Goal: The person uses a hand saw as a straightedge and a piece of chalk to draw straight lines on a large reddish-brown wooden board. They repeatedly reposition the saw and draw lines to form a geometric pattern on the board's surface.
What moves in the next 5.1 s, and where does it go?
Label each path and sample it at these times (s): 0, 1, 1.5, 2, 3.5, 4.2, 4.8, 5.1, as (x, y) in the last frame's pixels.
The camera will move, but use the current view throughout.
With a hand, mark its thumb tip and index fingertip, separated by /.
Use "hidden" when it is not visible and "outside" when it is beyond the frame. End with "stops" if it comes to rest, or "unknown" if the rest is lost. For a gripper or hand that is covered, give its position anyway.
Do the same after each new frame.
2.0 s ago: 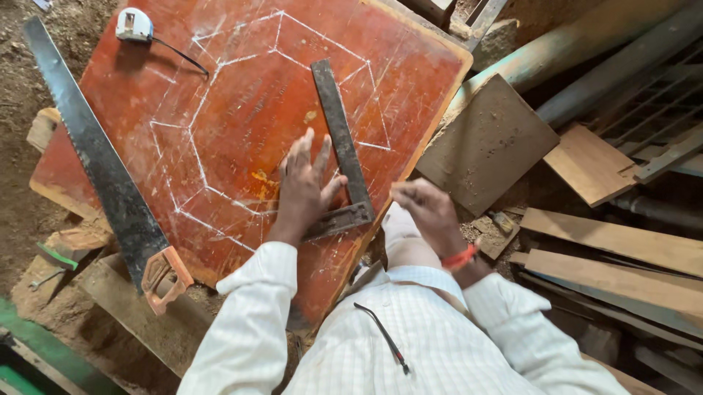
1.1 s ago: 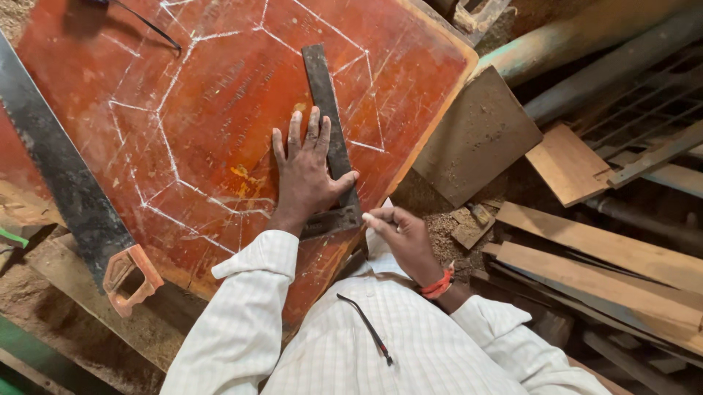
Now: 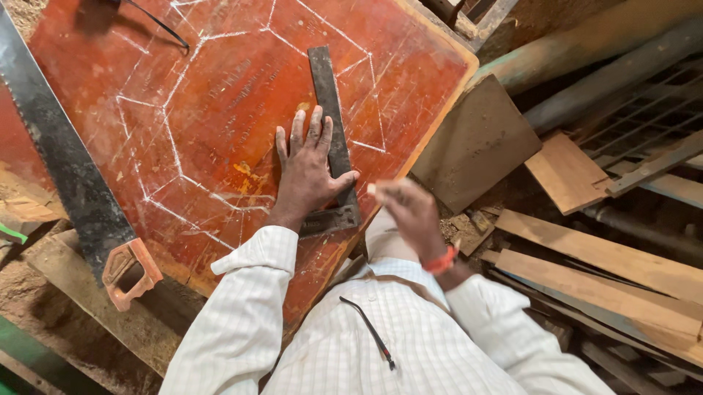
metal L-shaped try square: (335, 137) (336, 136) (336, 133) (336, 131) (229, 188) (206, 180) (215, 214) (236, 255)
small white chalk piece: (372, 190) (344, 121) (348, 138) (422, 105) hidden (446, 231) (479, 133) (459, 120)
left hand: (355, 178)/(325, 118) (344, 180)/(328, 121) (342, 177)/(328, 120) (347, 178)/(329, 121) (297, 314)/(269, 298) (294, 311)/(267, 299) (348, 277)/(316, 278) (368, 278)/(337, 290)
right hand: (375, 195)/(373, 186) (350, 121)/(351, 129) (356, 144)/(355, 148) (423, 118)/(423, 111) (468, 236)/(461, 229) (451, 220)/(443, 217) (492, 125)/(480, 119) (461, 104)/(451, 106)

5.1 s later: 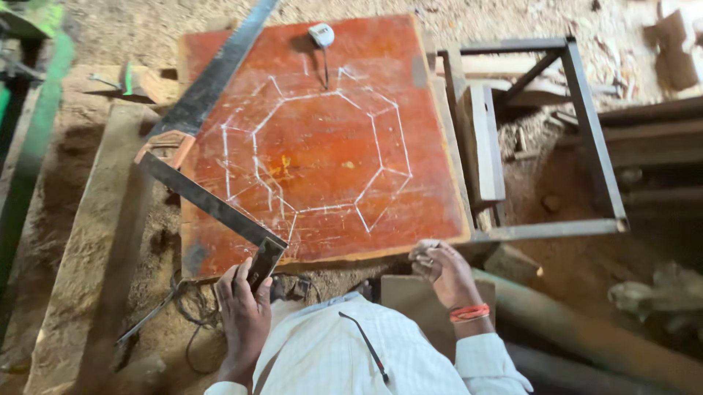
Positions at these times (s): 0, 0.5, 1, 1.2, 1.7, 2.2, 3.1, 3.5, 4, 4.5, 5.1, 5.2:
metal L-shaped try square: (216, 206) (362, 152) (509, 163) (519, 146) (475, 139) (470, 127) (476, 130) stops
small white chalk piece: (421, 259) (381, 238) hidden hidden hidden hidden hidden hidden hidden (330, 134) stops
left hand: (270, 278)/(248, 258) (361, 242)/(362, 211) (382, 232)/(383, 207) (336, 240)/(336, 221) (286, 269)/(283, 252) (291, 265)/(290, 249) (256, 258)/(259, 245) (182, 241)/(187, 232) (174, 226)/(179, 213) (182, 199)/(189, 191) (314, 161)/(328, 149) (306, 184)/(328, 179)
right hand: (429, 250)/(423, 246) (391, 230)/(381, 234) (521, 215)/(514, 216) (542, 190)/(535, 193) (507, 171)/(503, 180) (501, 169)/(500, 183) (467, 180)/(458, 176) (334, 173)/(334, 167) (294, 182)/(300, 180) (392, 135)/(397, 128) (343, 164)/(331, 149) (370, 161)/(352, 147)

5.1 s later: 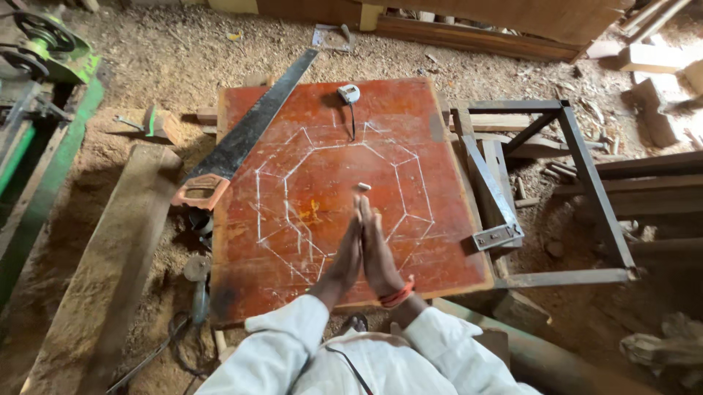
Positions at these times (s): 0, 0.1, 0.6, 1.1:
left hand: (356, 219)/(365, 206) (346, 240)/(364, 234) (268, 325)/(268, 313) (264, 321)/(257, 318)
right hand: (384, 222)/(367, 205) (410, 220)/(388, 204) (519, 237)/(501, 232) (468, 219)/(468, 209)

